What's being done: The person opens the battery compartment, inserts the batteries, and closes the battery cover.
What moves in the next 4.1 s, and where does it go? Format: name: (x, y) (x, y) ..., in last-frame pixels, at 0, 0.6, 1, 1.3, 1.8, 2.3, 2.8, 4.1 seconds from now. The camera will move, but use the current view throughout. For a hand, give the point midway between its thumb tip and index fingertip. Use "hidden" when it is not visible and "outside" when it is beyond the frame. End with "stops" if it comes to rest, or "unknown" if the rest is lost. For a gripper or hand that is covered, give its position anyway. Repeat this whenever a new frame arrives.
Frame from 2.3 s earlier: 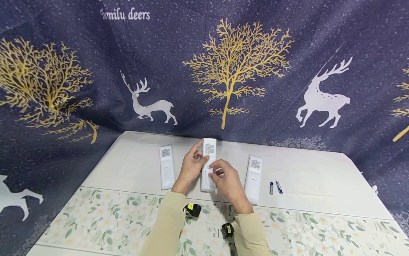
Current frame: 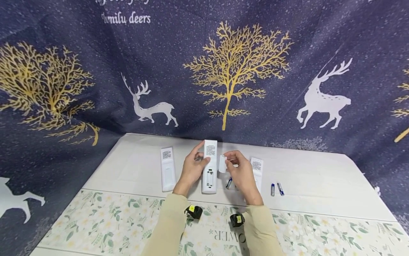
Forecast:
white battery cover: (222, 164) (221, 169) (220, 171) (221, 171) (223, 172) stops
right hand: (225, 159) (223, 165) (223, 167) (223, 166) (223, 167) (229, 169) (229, 177) (227, 186)

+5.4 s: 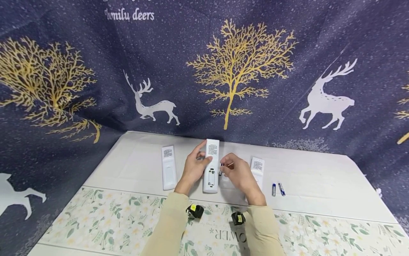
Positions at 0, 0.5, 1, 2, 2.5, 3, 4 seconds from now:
blue and silver battery: (220, 170) (213, 172) (210, 179) stops
right hand: (220, 166) (212, 168) (209, 173) (215, 158) stops

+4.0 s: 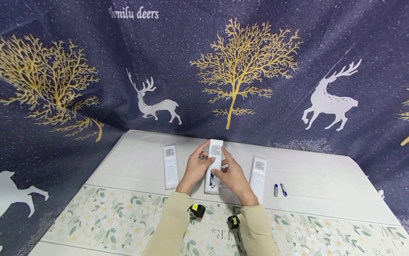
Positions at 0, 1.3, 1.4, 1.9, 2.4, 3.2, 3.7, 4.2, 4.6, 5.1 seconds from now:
blue and silver battery: hidden hidden hidden hidden (239, 182) (236, 176) (234, 172) (224, 174) (222, 174) (216, 180)
right hand: (217, 159) (218, 159) (219, 159) (226, 159) (236, 165) (237, 177) (234, 176) (225, 172) (222, 174) (216, 179)

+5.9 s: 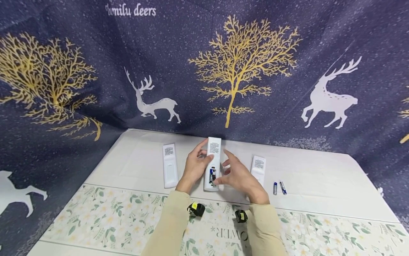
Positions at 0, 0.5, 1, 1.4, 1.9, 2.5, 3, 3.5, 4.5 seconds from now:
right hand: (216, 167) (216, 166) (217, 163) (217, 162) (217, 163) (223, 162) (231, 164) (227, 170) (226, 168)

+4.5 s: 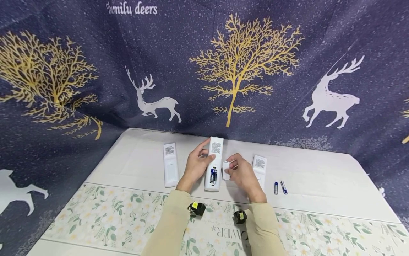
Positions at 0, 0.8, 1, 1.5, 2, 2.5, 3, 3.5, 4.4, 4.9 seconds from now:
white battery cover: (226, 171) (219, 168) (215, 172) (213, 175) stops
right hand: (227, 167) (219, 164) (217, 166) (215, 171) (216, 171) (217, 173) (217, 169) (219, 156) stops

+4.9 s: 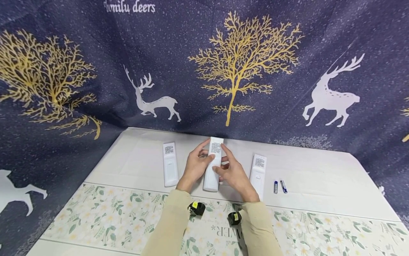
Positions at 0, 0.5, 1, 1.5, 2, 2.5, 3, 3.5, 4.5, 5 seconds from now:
white remote control: (213, 164) (213, 164) (213, 165) (214, 167) (213, 170) stops
right hand: (217, 156) (216, 158) (216, 159) (216, 162) (215, 165) (216, 166) (216, 167) (216, 167) (218, 164) (223, 161)

